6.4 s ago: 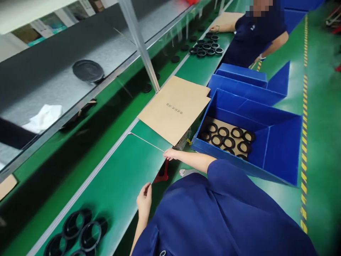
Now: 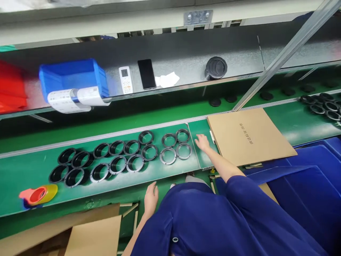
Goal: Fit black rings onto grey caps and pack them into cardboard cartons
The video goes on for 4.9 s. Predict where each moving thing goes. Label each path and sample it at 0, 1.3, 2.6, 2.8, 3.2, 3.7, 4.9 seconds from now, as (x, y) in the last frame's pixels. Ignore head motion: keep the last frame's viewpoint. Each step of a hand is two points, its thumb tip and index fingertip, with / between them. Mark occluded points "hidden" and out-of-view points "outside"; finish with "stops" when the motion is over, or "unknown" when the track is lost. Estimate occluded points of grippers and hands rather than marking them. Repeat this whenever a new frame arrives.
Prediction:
round grey cap: (215, 102) (202, 95) (171, 145) (173, 144) (173, 148) (181, 134) (185, 130)
right hand: (194, 141)/(193, 137) (199, 101)/(202, 107) (174, 138)/(170, 143) (178, 134)/(172, 140) (177, 160)/(170, 146) (179, 145)/(179, 130) (203, 97)/(205, 101)

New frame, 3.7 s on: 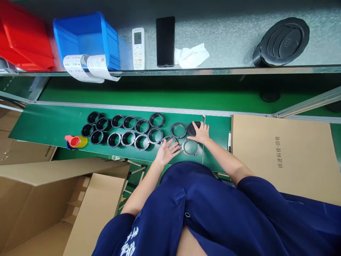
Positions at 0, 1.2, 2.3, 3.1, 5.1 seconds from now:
round grey cap: (194, 129) (200, 125) stops
round grey cap: (270, 95) hidden (180, 143) (182, 149) hidden
left hand: (165, 139)/(173, 139) (175, 133)/(172, 130) (167, 142)/(178, 140) (171, 148)/(183, 147) unknown
right hand: (188, 138)/(194, 122) (240, 88)/(241, 93) (183, 141)/(179, 142) (188, 147)/(182, 148) (319, 109)/(309, 109)

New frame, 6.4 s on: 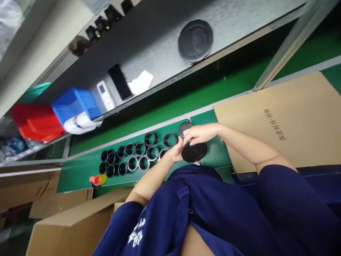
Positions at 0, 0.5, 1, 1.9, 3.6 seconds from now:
round grey cap: (186, 128) (186, 128) (186, 128) (186, 128) (138, 174)
round grey cap: (194, 150) (150, 161) (145, 168) (167, 141) outside
left hand: (182, 132)/(199, 139) (148, 166)/(151, 152) (136, 167)/(146, 158) (147, 164)/(155, 161) (102, 249)/outside
right hand: (191, 143)/(185, 146) (158, 158)/(155, 153) (148, 158)/(150, 159) (166, 149)/(166, 136) (134, 177)/(143, 169)

